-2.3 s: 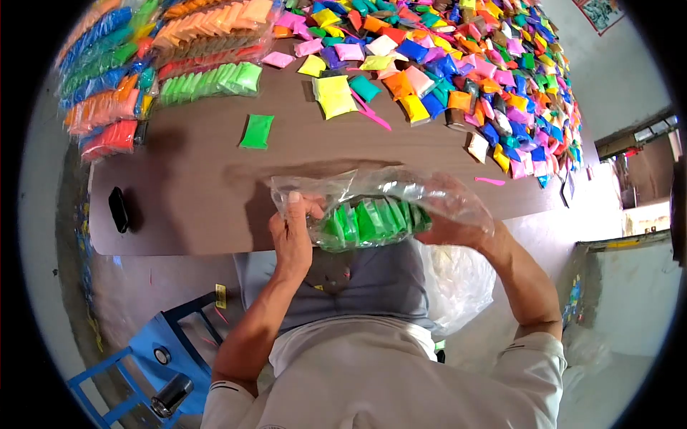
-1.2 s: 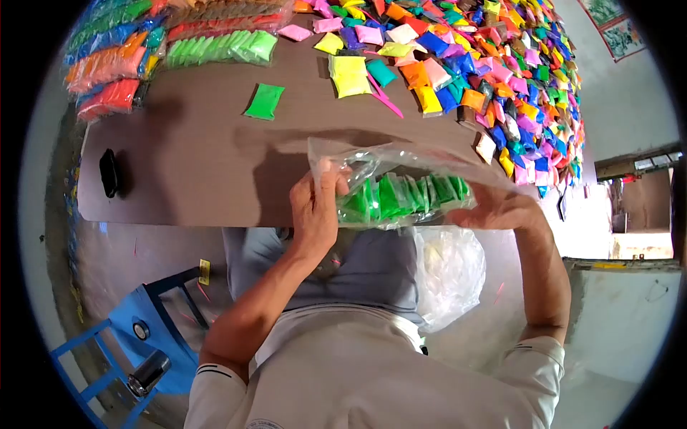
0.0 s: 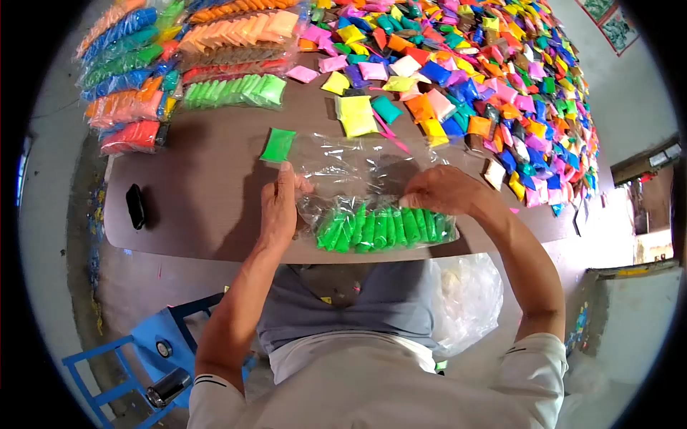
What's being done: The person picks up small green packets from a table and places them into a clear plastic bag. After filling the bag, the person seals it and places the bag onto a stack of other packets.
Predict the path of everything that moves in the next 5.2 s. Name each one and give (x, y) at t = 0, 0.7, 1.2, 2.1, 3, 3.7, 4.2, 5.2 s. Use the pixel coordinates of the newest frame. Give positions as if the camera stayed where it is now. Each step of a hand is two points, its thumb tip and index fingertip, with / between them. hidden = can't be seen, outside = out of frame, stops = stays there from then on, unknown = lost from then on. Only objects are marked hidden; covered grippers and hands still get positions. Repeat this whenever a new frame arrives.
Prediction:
clear plastic bag of green packets: (376, 206) (361, 212) (350, 221) (346, 217) (343, 218) (352, 224) stops
small green packet: (278, 145) (278, 145) (278, 145) (278, 145) (319, 159) (331, 205) (338, 215) (328, 231)
left hand: (285, 162)/(307, 190) (274, 170)/(295, 192) (276, 166)/(292, 190) (274, 170)/(291, 194) (269, 175)/(288, 196) (269, 177)/(290, 198) stops
right hand: (402, 207)/(413, 196) (324, 233)/(324, 213) (317, 231)/(315, 221) (300, 128)/(303, 128) (317, 137)/(323, 143) (329, 193)/(331, 195) (325, 200)/(332, 203) (314, 219)/(324, 217)

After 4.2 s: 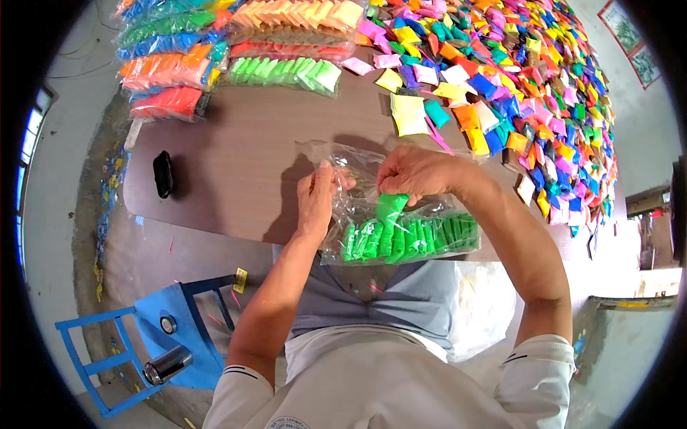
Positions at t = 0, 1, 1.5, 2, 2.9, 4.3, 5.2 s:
small green packet: (391, 207) (379, 222) (377, 239) hidden hidden hidden hidden
left hand: (323, 161)/(341, 185) (321, 161)/(340, 183) (325, 162)/(340, 185) (314, 155)/(334, 173) (319, 159)/(338, 178) (403, 206)/(394, 200) (407, 211)/(387, 211)
right hand: (382, 191)/(385, 195) (369, 208)/(374, 208) (365, 219)/(374, 219) (384, 234)/(379, 200) (373, 225)/(370, 214) (441, 216)/(439, 191) (466, 216)/(465, 199)

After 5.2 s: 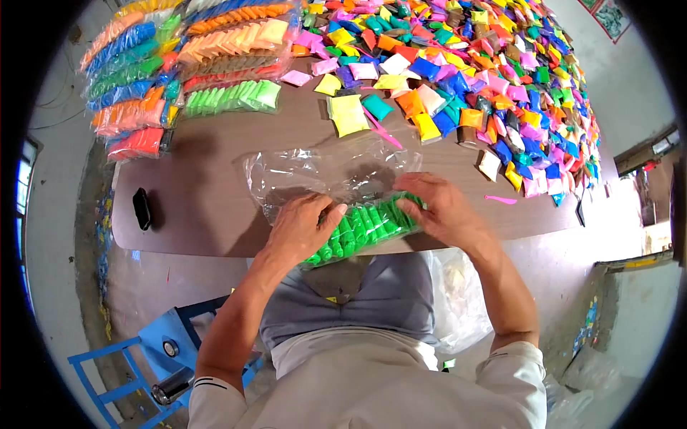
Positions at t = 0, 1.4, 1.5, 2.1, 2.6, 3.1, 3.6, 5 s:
clear plastic bag of green packets: (348, 214) (350, 202) (350, 200) (347, 207) (351, 208) (353, 220) (344, 212) (355, 213)
left hand: (342, 209)/(327, 212) (334, 213)/(329, 212) (329, 209)/(325, 207) (326, 214)/(318, 221) (324, 215)/(318, 216) (325, 214)/(321, 209) (310, 227)/(305, 203) (277, 217)/(276, 217)
right hand: (403, 204)/(401, 187) (343, 227)/(349, 200) (344, 224)/(352, 199) (332, 163)/(328, 132) (343, 172)/(341, 160) (354, 242)/(354, 229) (348, 231)/(332, 211) (439, 191)/(439, 192)

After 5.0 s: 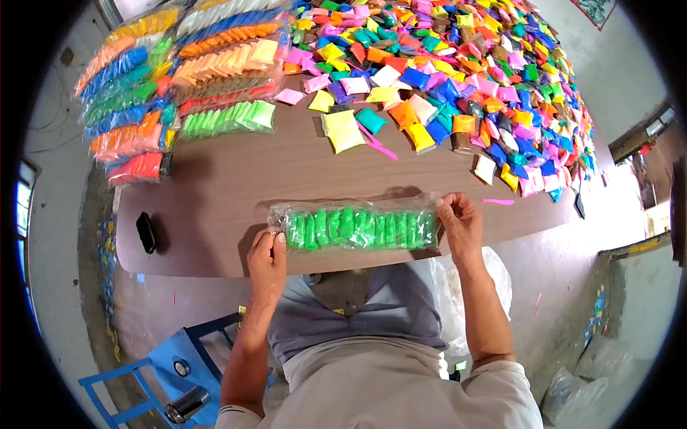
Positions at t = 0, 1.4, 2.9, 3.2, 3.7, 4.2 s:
clear plastic bag of green packets: (356, 227) (356, 213) (346, 210) (352, 205) (336, 192) (334, 196)
left hand: (281, 236)/(280, 236) (286, 236)/(283, 236) (277, 239)/(278, 239) (280, 239)/(280, 243) (283, 240)/(281, 242) (215, 220)/(215, 227)
right hand: (437, 201)/(436, 201) (442, 202)/(440, 188) (348, 212)/(334, 199) (332, 192)/(337, 183) (340, 224)/(331, 170) (343, 219)/(329, 174)

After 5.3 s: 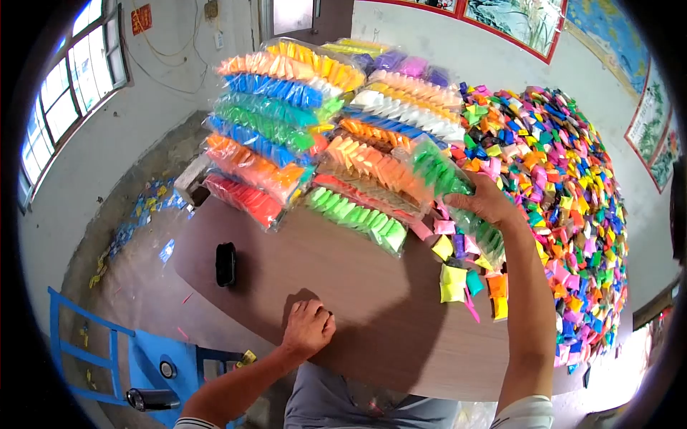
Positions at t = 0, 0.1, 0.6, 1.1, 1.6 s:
clear plastic bag of green packets: (457, 196) (456, 200) (426, 226) (397, 135) (384, 137)
right hand: (446, 202)/(452, 181) (444, 204)/(449, 183) (421, 237)/(428, 205) (394, 155)/(398, 119) (377, 148)/(374, 117)

